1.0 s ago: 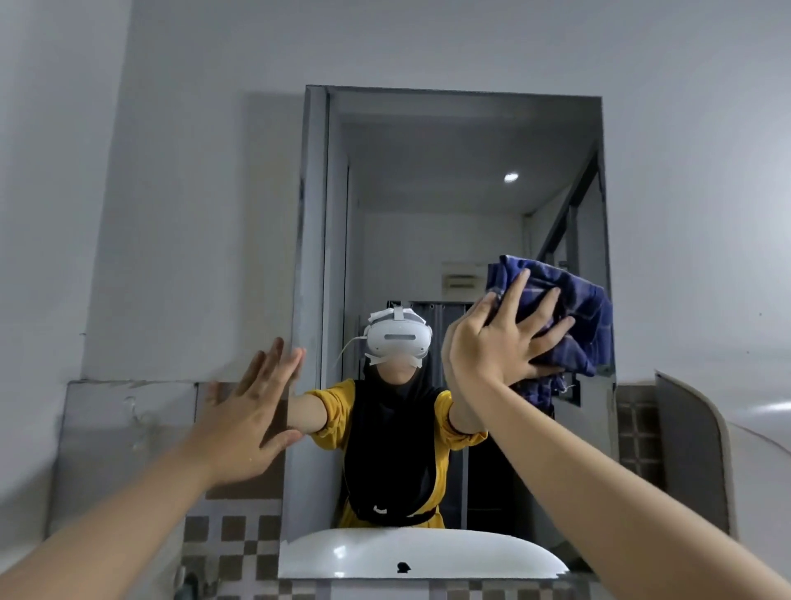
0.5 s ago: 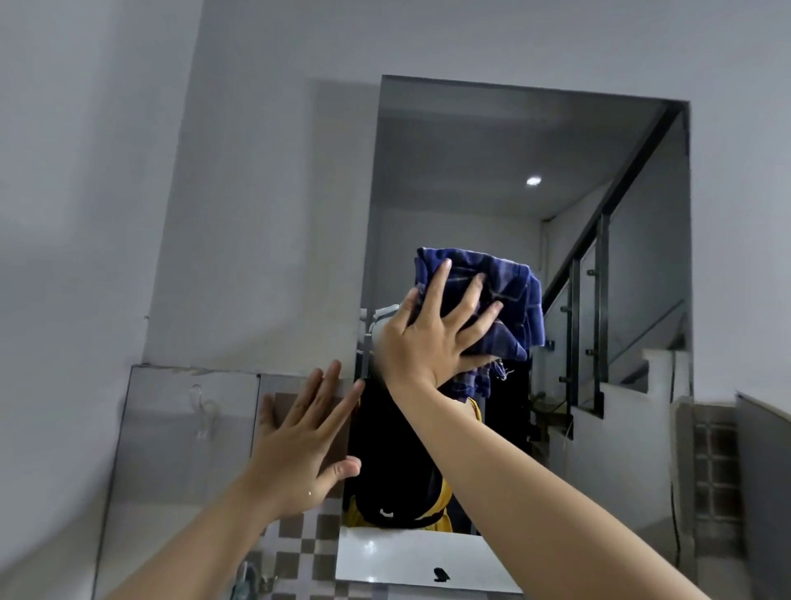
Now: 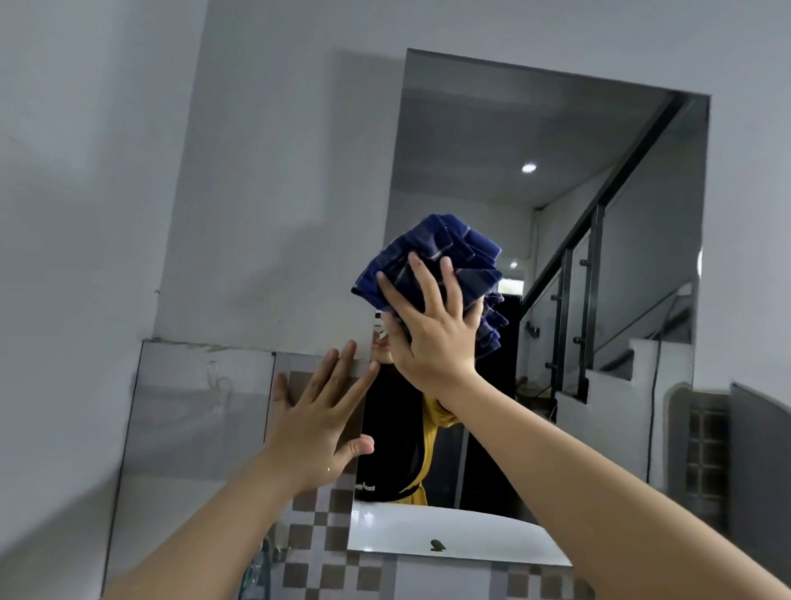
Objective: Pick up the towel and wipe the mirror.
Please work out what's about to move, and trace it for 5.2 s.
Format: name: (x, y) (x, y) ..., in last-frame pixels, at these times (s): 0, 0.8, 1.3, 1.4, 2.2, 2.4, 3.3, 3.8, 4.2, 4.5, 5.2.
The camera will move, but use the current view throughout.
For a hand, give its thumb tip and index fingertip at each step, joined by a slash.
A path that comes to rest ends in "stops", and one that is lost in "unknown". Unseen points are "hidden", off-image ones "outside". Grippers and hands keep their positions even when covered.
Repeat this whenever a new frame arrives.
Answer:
blue plaid towel: (429, 266) (668, 336) (608, 374) (578, 367) (429, 332) (488, 345) (660, 434) (479, 383) (420, 381) (468, 398) (657, 450)
left hand: (377, 444)/(372, 364) (387, 442)/(373, 362) (390, 444)/(373, 361) (389, 448)/(373, 360) (374, 496)/(359, 394) (370, 504)/(360, 395) (368, 506)/(359, 394) (365, 498)/(358, 401) (353, 535)/(345, 457) stops
right hand: (387, 313)/(383, 276) (615, 368)/(628, 325) (544, 372)/(574, 335) (513, 371)/(533, 331) (400, 388)/(384, 351) (459, 399)/(444, 361) (590, 423)/(620, 390) (415, 403)/(429, 361) (382, 425)/(374, 388) (441, 446)/(423, 412) (606, 469)/(610, 427)

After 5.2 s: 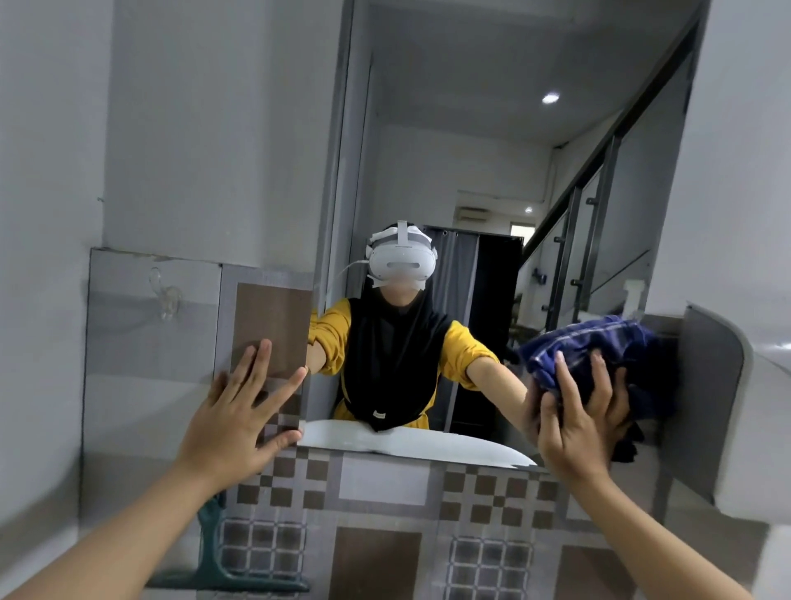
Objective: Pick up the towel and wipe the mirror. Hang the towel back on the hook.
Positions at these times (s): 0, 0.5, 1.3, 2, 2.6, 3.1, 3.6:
blue plaid towel: (598, 369) (520, 393) (428, 373) (568, 434) (342, 423) (184, 446) (152, 427)
left hand: (302, 430)/(298, 364) (301, 433)/(298, 365) (298, 435)/(295, 366) (298, 435)/(293, 366) (255, 400)/(268, 365) (181, 390)/(189, 382) (143, 360)/(158, 345)
right hand: (547, 385)/(558, 348) (461, 385)/(495, 353) (400, 415)/(387, 387) (513, 430)/(538, 403) (296, 419)/(323, 390) (214, 388)/(202, 377) (222, 377)/(182, 354)

